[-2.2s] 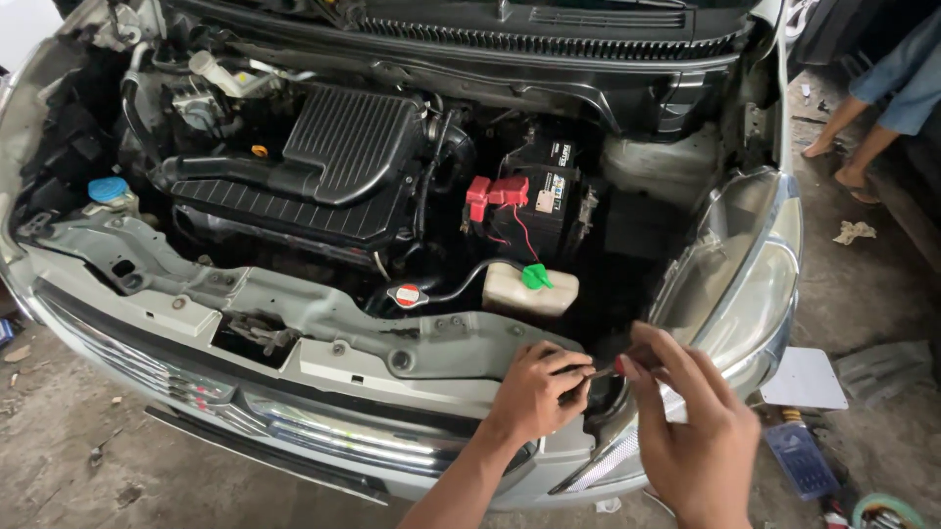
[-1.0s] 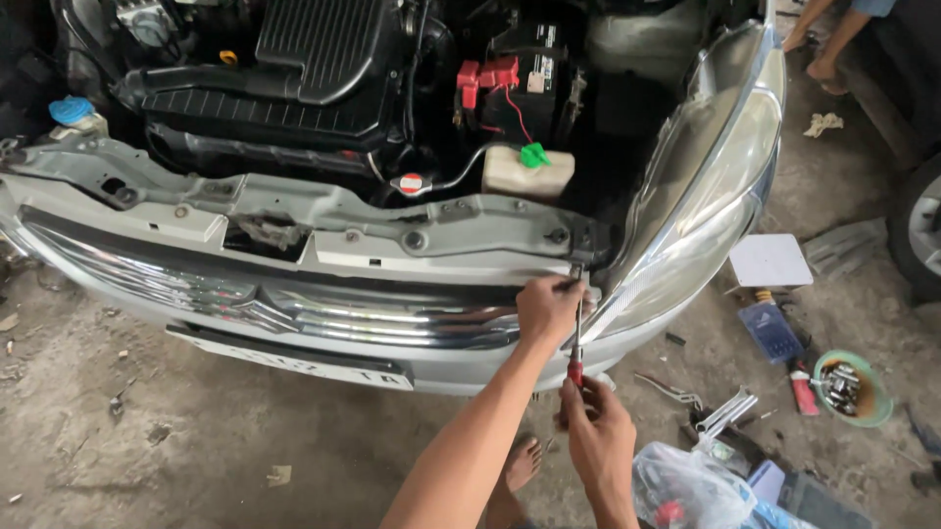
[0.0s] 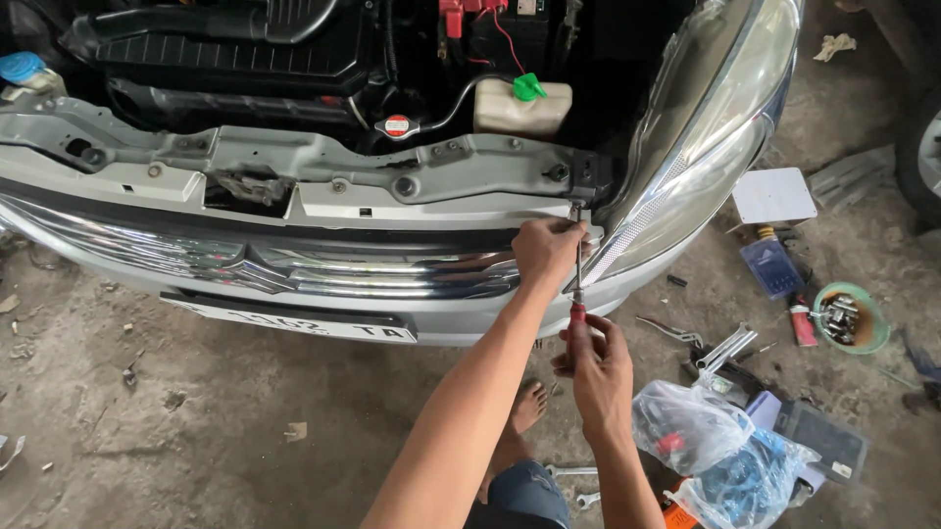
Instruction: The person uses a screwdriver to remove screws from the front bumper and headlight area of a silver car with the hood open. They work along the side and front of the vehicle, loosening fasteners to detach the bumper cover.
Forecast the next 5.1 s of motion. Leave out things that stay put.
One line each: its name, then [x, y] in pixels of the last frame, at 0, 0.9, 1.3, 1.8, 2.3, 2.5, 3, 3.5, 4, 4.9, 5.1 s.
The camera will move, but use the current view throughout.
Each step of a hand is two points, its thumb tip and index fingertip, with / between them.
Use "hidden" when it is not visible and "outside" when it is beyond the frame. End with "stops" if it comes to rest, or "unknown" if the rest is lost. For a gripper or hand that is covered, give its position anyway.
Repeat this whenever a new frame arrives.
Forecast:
red and black handled screwdriver: [578, 301] [580, 296] [587, 299] [583, 294] [586, 294] [591, 292] [590, 297] [587, 292] [597, 288] outside outside
left hand: [586, 223]/[587, 231] [593, 221]/[589, 226] [594, 222]/[589, 224] [593, 219]/[589, 226] [595, 217]/[591, 224] [595, 216]/[589, 224] [597, 215]/[590, 221] [598, 213]/[591, 222] [600, 211]/[591, 223] [760, 84]/[751, 84] outside
right hand: [578, 328]/[580, 319] [569, 326]/[582, 323] [596, 326]/[584, 323] [581, 321]/[586, 320] [572, 322]/[592, 321] [587, 322]/[587, 325] [597, 314]/[583, 326] [596, 312]/[577, 323] [606, 308]/[590, 317] outside outside

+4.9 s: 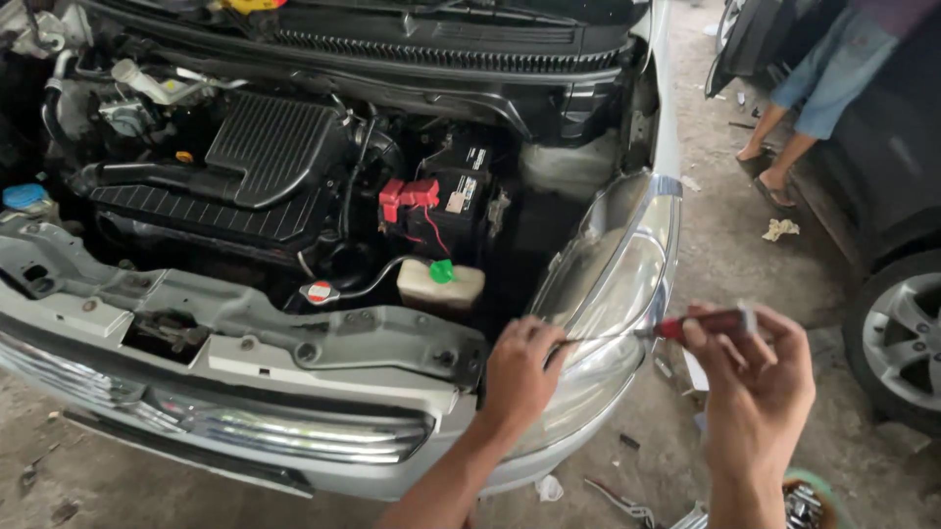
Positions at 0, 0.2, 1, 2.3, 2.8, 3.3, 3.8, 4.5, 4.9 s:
red and black handled screwdriver: [659, 331] [677, 236] [692, 82] [690, 61] [688, 62] [684, 59] [680, 59] [697, 40] [691, 48]
left hand: [571, 344]/[564, 343] [604, 263]/[596, 261] [641, 143]/[646, 138] [644, 138]/[649, 140] [646, 134]/[647, 140] [646, 137]/[647, 141] [646, 138]/[648, 140] [651, 121]/[654, 115] [648, 128]/[650, 122]
right hand: [693, 330]/[735, 313] [703, 236]/[749, 198] [710, 83]/[738, 52] [705, 30]/[717, 10] [697, 34]/[710, 11] [692, 31]/[700, 7] [688, 39]/[692, 9] [717, 23]/outside [709, 29]/[719, 2]

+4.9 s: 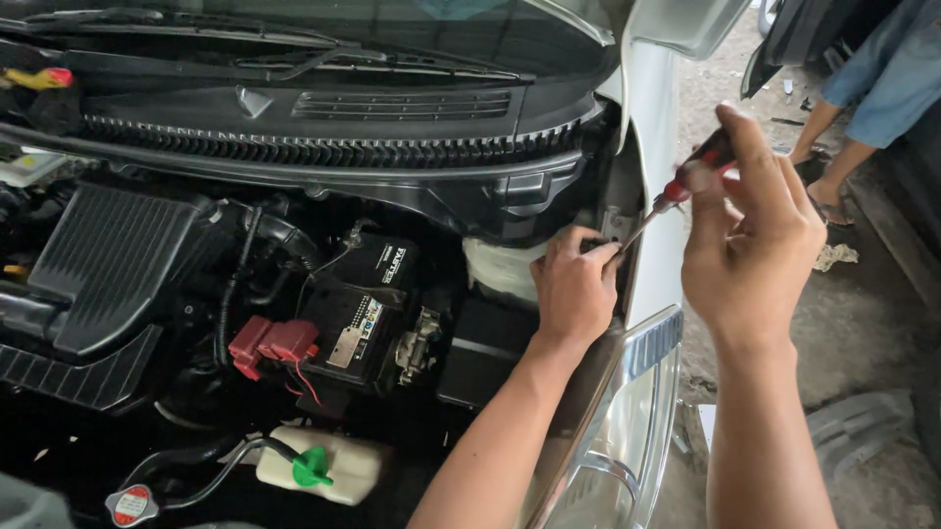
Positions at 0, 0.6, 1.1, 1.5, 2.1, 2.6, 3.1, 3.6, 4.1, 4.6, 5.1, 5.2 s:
red and black handled screwdriver: [663, 203] [661, 208] [665, 202] [649, 203] [667, 157] [659, 152] [661, 158] [662, 166] [656, 163] [660, 170] [657, 180] [655, 181]
left hand: [615, 261]/[620, 249] [608, 263]/[618, 253] [610, 262]/[618, 254] [617, 255]/[621, 250] [616, 227]/[623, 211] [608, 230]/[619, 222] [605, 230]/[617, 223] [612, 223]/[617, 220] [617, 221]/[620, 218] [616, 222]/[620, 222] [607, 230]/[622, 222] [607, 232]/[621, 222]
right hand: [701, 167]/[723, 116] [683, 151]/[715, 108] [723, 146]/[718, 97] [683, 163]/[700, 105] [708, 118]/[740, 67] [694, 110]/[729, 61] [722, 113]/[738, 57] [697, 110]/[735, 62] [710, 115]/[725, 64] [697, 128]/[708, 88] [694, 137]/[697, 104] [691, 136]/[696, 108]

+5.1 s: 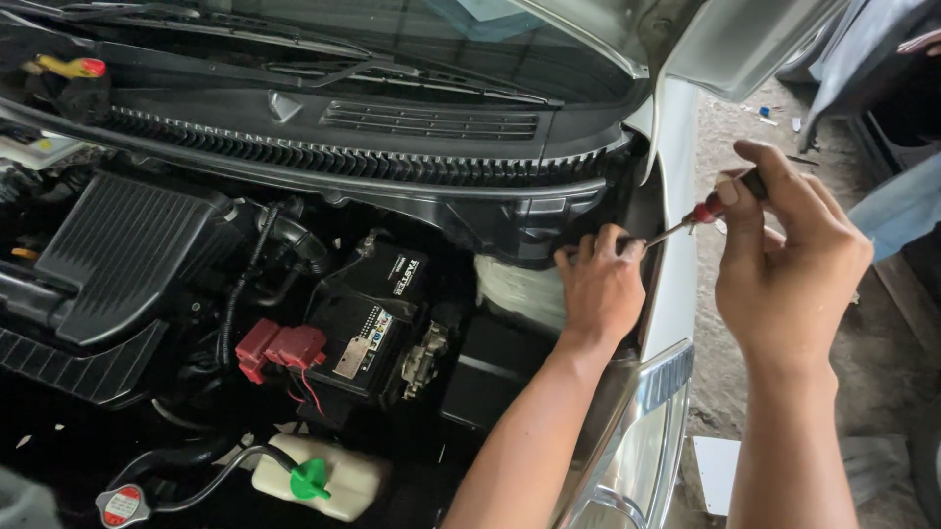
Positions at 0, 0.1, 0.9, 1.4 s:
red and black handled screwdriver: [694, 217] [692, 218] [683, 219] [717, 220]
right hand: [736, 179]/[741, 146] [732, 176]/[739, 150] [728, 161]/[719, 165] [803, 156]/[783, 155]

